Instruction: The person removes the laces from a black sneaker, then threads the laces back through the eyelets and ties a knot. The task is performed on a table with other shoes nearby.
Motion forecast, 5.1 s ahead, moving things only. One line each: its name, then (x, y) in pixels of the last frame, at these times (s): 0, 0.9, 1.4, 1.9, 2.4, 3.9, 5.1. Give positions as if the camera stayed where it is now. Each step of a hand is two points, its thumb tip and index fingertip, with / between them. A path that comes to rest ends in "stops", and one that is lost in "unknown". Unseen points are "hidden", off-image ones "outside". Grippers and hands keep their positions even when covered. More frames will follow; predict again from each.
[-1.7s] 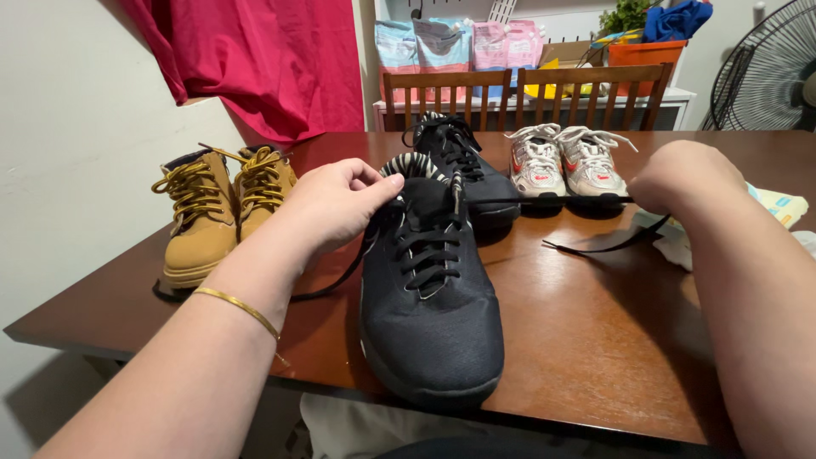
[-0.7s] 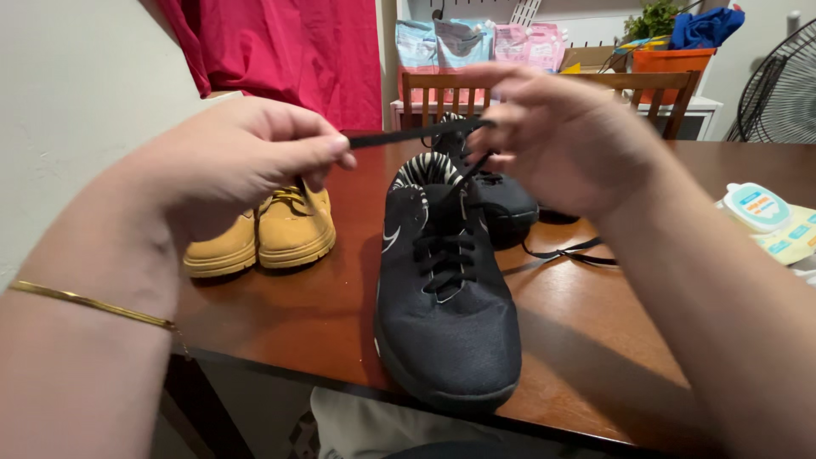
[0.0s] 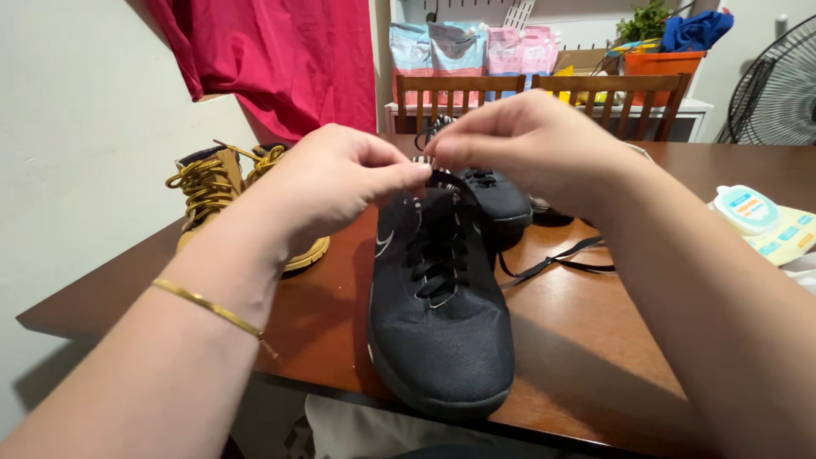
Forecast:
left hand: (422, 175)/(419, 190) (402, 195)/(401, 185) (396, 193)/(390, 186) (397, 209)/(390, 185) (254, 101)/(242, 100) (394, 183)/(387, 200) (410, 201)/(409, 187)
right hand: (456, 152)/(444, 150) (443, 207)/(441, 201) (421, 219)/(423, 213) (415, 216)/(417, 210) (446, 180)/(435, 193) (449, 172)/(450, 176) (499, 178)/(489, 166)

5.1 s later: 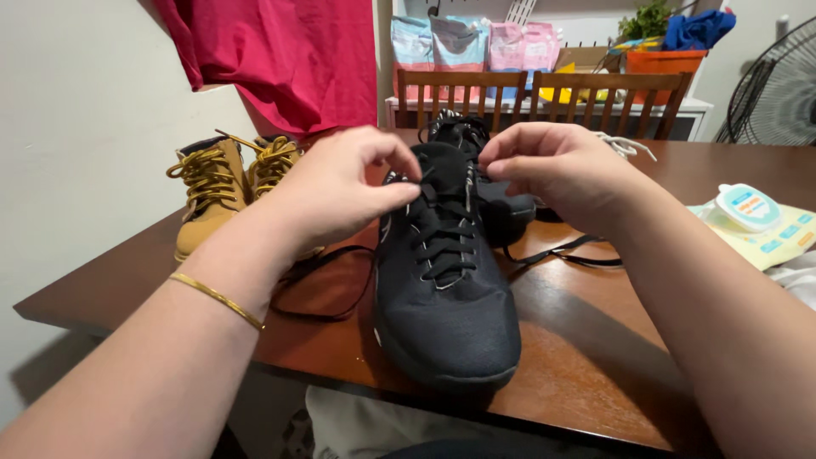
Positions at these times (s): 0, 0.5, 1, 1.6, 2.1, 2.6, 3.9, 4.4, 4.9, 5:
black sneaker with striped lining: (445, 280) (439, 283) (427, 283) (432, 284) (417, 282) (422, 280) (453, 284) (455, 279) (453, 283) (449, 285)
left hand: (407, 193)/(406, 179) (435, 203)/(435, 196) (446, 195)/(440, 203) (449, 192)/(445, 192) (433, 161)/(426, 167) (446, 149)/(438, 153) (443, 222)/(373, 150) (466, 304)/(384, 165) (404, 206)/(388, 198) (404, 206)/(389, 204)
right hand: (496, 171)/(486, 159) (477, 207)/(476, 201) (488, 178)/(481, 197) (472, 203)/(473, 196) (484, 187)/(471, 195) (455, 157)/(433, 154) (394, 183)/(419, 201) (421, 142)/(414, 171) (445, 149)/(437, 166) (446, 147)/(438, 164)

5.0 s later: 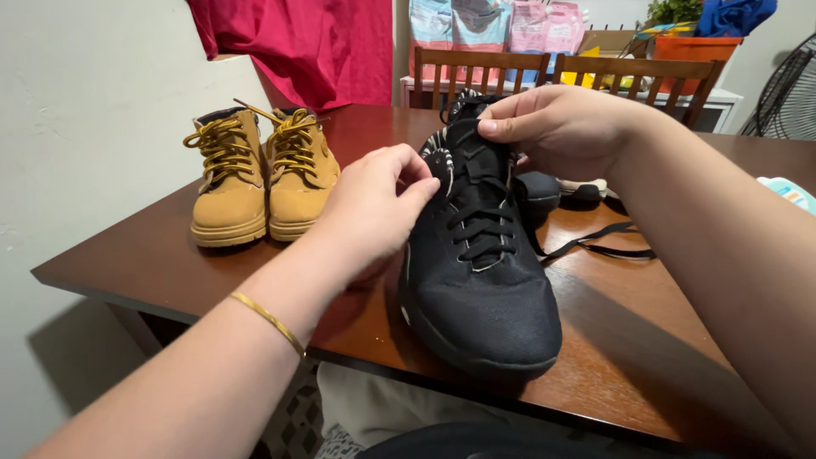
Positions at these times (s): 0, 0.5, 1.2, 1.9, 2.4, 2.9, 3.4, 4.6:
left hand: (438, 184)/(422, 181) (429, 152)/(434, 158) (444, 144)/(443, 151) (475, 119)/(473, 130) (411, 130)/(418, 141) (433, 186)/(427, 189) (420, 167)/(413, 170) (447, 163)/(425, 166)
right hand: (486, 124)/(475, 142) (490, 127)/(470, 143) (527, 100)/(485, 130) (514, 130)/(485, 126) (508, 129)/(486, 136) (511, 129)/(484, 136) (517, 136)/(481, 131) (502, 158)/(494, 149)

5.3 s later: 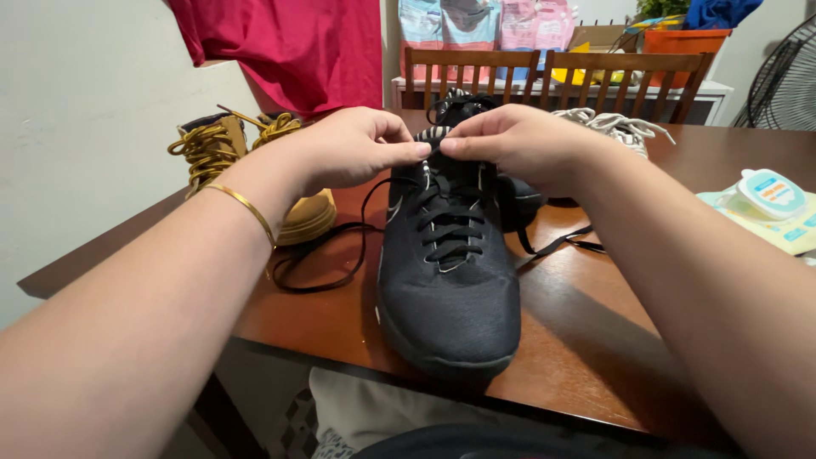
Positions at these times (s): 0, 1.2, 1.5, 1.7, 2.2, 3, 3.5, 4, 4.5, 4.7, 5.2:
left hand: (426, 153)/(412, 163) (420, 191)/(417, 159) (404, 202)/(391, 184) (413, 156)/(406, 139) (486, 59)/(492, 65) (422, 57)/(430, 61) (439, 163)/(410, 155) (395, 158)/(397, 153) (380, 167)/(377, 156) stops
right hand: (454, 148)/(444, 158) (472, 124)/(457, 136) (486, 138)/(481, 141) (493, 177)/(486, 159) outside/(510, 10) outside unknown

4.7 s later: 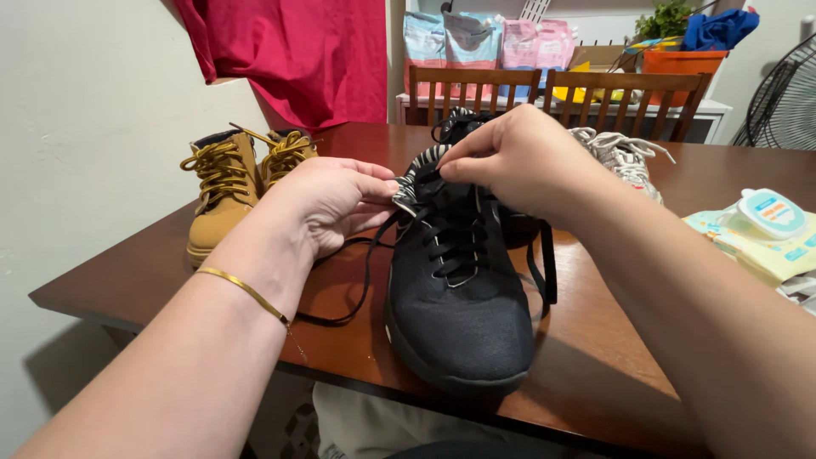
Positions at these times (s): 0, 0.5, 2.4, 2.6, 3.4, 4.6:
black shoelace: (456, 240) (455, 241) (452, 239) (452, 241) (471, 265) hidden
left hand: (393, 186)/(390, 175) (395, 187)/(390, 176) (98, 42)/(81, 27) (48, 58)/(36, 48) (347, 166)/(380, 209) unknown
right hand: (450, 174)/(446, 166) (447, 173)/(445, 167) (491, 163)/(465, 163) (498, 170)/(476, 172) (372, 251)/(344, 235) (534, 106)/(499, 89)

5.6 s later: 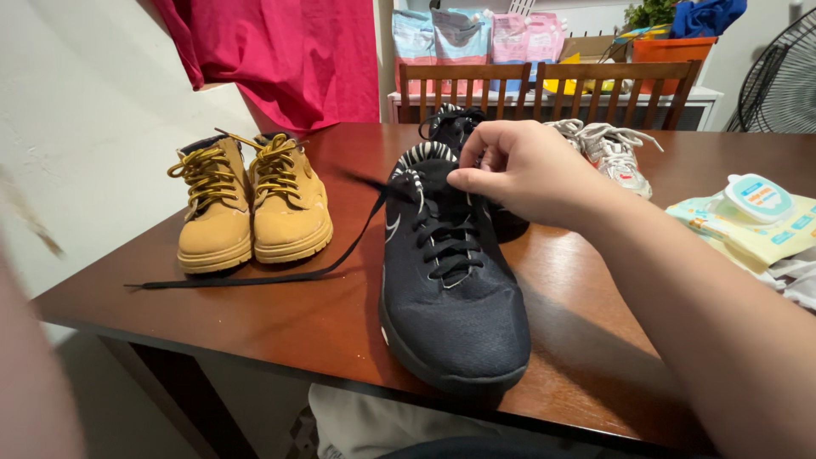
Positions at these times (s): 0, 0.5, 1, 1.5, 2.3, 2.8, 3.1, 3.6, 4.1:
black sneaker with striped lining: (450, 280) (450, 284) (448, 284) (447, 285) (453, 281) (453, 279) (452, 285) (418, 275) (415, 277)
left hand: outside/(306, 3) (453, 166)/(449, 168) (461, 174)/(459, 176) (465, 178)/(465, 182) (407, 151)/(427, 139) (403, 165)/(396, 165) (444, 177)/(421, 181) (456, 142)/(441, 153) (448, 150)/(430, 133)
right hand: (460, 181)/(474, 179) (482, 168)/(483, 165) (492, 171)/(488, 177) (484, 179)/(482, 179) (719, 90)/(721, 89) unknown

